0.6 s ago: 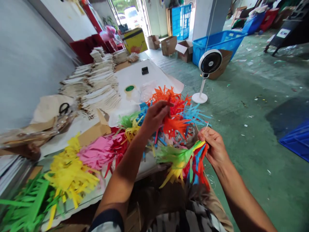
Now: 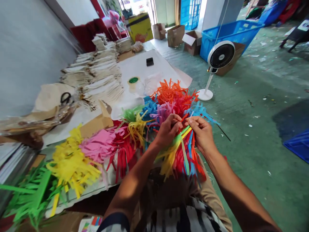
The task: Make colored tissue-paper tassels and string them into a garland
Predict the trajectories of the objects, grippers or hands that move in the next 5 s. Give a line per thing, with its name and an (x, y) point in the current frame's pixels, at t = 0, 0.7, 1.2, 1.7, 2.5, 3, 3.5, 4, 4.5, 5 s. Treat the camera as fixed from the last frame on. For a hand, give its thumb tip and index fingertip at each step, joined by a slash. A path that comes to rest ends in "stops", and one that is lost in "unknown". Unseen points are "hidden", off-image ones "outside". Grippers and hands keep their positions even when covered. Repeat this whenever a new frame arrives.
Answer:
multicolored tassel garland on string: (183, 155) (181, 156) (180, 157) (180, 157) (179, 161) (180, 161) (180, 161) (180, 160) (182, 156) (184, 158)
orange paper tassel: (178, 125) (177, 125) (177, 124) (178, 125) (174, 131) (174, 133) (175, 134) (176, 135) (183, 135) (186, 144)
left hand: (182, 123)/(181, 121) (179, 126)/(179, 123) (178, 127)/(177, 123) (180, 128)/(180, 124) (178, 125)/(176, 124) (178, 126)/(176, 126) (180, 125)/(181, 125) (181, 125)/(181, 126) (180, 129)/(176, 137) (198, 132)/(197, 131)
right hand: (188, 120)/(187, 121) (183, 123)/(183, 122) (183, 123)/(183, 123) (184, 124)/(184, 125) (177, 128)/(178, 133) (178, 130)/(179, 135) (179, 130)/(181, 135) (181, 131)/(181, 133) (192, 130)/(191, 131) (205, 136)/(203, 139)

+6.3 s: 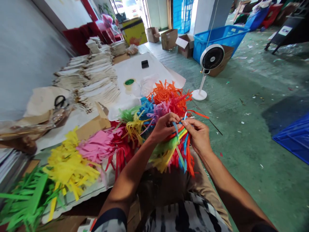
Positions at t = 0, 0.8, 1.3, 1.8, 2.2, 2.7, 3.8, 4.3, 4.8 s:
multicolored tassel garland on string: (177, 150) (177, 149) (177, 152) (177, 153) (178, 151) (176, 152) (182, 151) stops
light blue paper tassel: (176, 127) (173, 127) (172, 128) (173, 130) (175, 134) (176, 138) (175, 137) (180, 136) (179, 139)
dark red paper tassel: hidden hidden hidden hidden hidden hidden (184, 116) (188, 121) (186, 122)
left hand: (184, 127)/(179, 122) (177, 121)/(175, 124) (177, 119)/(174, 124) (179, 121)/(176, 120) (179, 121)/(179, 122) (173, 133)/(172, 135) (188, 108)/(185, 108) (192, 126)/(189, 123) (189, 129)/(187, 126)
right hand: (183, 122)/(183, 122) (182, 123)/(181, 124) (176, 127)/(176, 129) (177, 127)/(178, 129) (179, 126)/(179, 125) (193, 131)/(190, 135) (195, 124)/(192, 127) (194, 121)/(193, 122) (190, 123)/(189, 125)

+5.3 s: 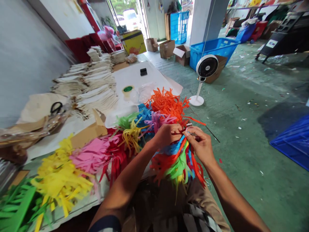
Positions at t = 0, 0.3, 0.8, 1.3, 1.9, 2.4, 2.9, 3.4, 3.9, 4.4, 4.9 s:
light blue paper tassel: (173, 148) (173, 147) (170, 151) (170, 151) (169, 153) (168, 153) hidden hidden hidden hidden hidden
dark red paper tassel: (181, 132) (178, 137) (175, 138) (176, 139) (175, 140) (174, 140) hidden hidden hidden hidden (164, 153)
left hand: (183, 137)/(181, 136) (184, 134)/(181, 133) (182, 130)/(177, 129) (182, 133)/(176, 133) (182, 136)/(177, 136) (184, 132)/(183, 130) (179, 123)/(178, 125) (183, 123)/(183, 123) (189, 140)/(186, 136) (184, 154)/(176, 155) (156, 139)/(157, 142)
right hand: (184, 133)/(184, 133) (186, 132)/(186, 133) (182, 135)/(182, 138) (182, 135)/(183, 139) (180, 136)/(182, 141) (180, 136)/(183, 141) (187, 130)/(186, 131) (184, 128)/(182, 127) (189, 127)/(189, 129) (195, 127)/(195, 130) (194, 125)/(194, 128)

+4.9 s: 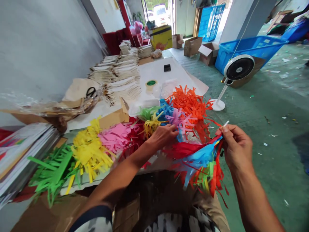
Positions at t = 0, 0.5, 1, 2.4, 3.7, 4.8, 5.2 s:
multicolored tassel garland on string: (200, 161) (195, 159) (196, 156) (196, 158) (197, 160) (199, 151) (197, 148)
pink paper tassel: (177, 119) (183, 123) (198, 127) (193, 131) (191, 134) (202, 120) (206, 114)
left hand: (173, 135)/(174, 138) (184, 112)/(182, 113) (203, 124)/(199, 127) (203, 130)/(195, 126) (199, 123)/(193, 131) (206, 114)/(208, 116) (206, 111)/(206, 112)
right hand: (222, 128)/(220, 131) (208, 127)/(206, 131) (205, 123)/(203, 126) (203, 126)/(200, 127) (199, 128)/(197, 134) (205, 114)/(204, 114) (207, 115)/(205, 114)

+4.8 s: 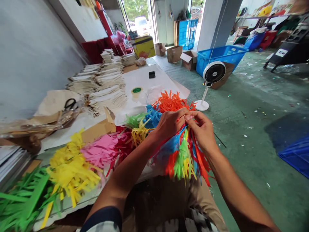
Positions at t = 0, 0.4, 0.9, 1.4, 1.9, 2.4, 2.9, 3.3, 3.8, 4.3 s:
multicolored tassel garland on string: (184, 152) (183, 149) (183, 144) (184, 145) (185, 150) (181, 148) (181, 151) (187, 149) (182, 148) (181, 148)
pink paper tassel: (184, 123) (187, 117) (188, 110) hidden hidden hidden hidden (170, 132) (173, 133) (174, 133)
yellow paper tassel: (140, 134) (140, 134) (140, 134) (140, 134) (140, 134) (140, 134) (140, 134) (140, 134) (146, 141) (133, 111)
left hand: (187, 117)/(189, 118) (186, 114)/(187, 115) (185, 104)/(185, 107) (186, 109)/(186, 112) (189, 117)/(191, 118) (182, 110)/(184, 112) (186, 111)/(187, 114) (183, 143)/(184, 133) (153, 132)/(154, 132) (124, 94)/(124, 94)
right hand: (185, 117)/(185, 117) (188, 117)/(187, 117) (186, 116)/(189, 109) (186, 116)/(185, 114) (185, 124)/(187, 122) (184, 124)/(184, 121) (185, 124)/(185, 120) (195, 119)/(195, 117) (191, 121)/(191, 121) (192, 121)/(192, 121)

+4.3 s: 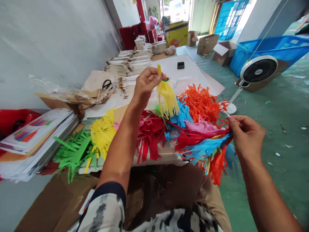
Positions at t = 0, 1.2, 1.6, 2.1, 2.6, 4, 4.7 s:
yellow paper tassel: (167, 97) (205, 117) (198, 125) (194, 123) (194, 119) (206, 117) (208, 114)
left hand: (165, 78)/(163, 78) (215, 118)/(207, 117) (214, 120)/(206, 121) (206, 113)/(200, 118) (201, 109)/(199, 114) (216, 118)/(211, 118) (209, 114)/(207, 118)
right hand: (229, 118)/(227, 119) (214, 116)/(210, 116) (211, 117)/(207, 118) (212, 117)/(209, 120) (211, 117)/(209, 121) (217, 115)/(214, 112) (216, 116)/(212, 115)

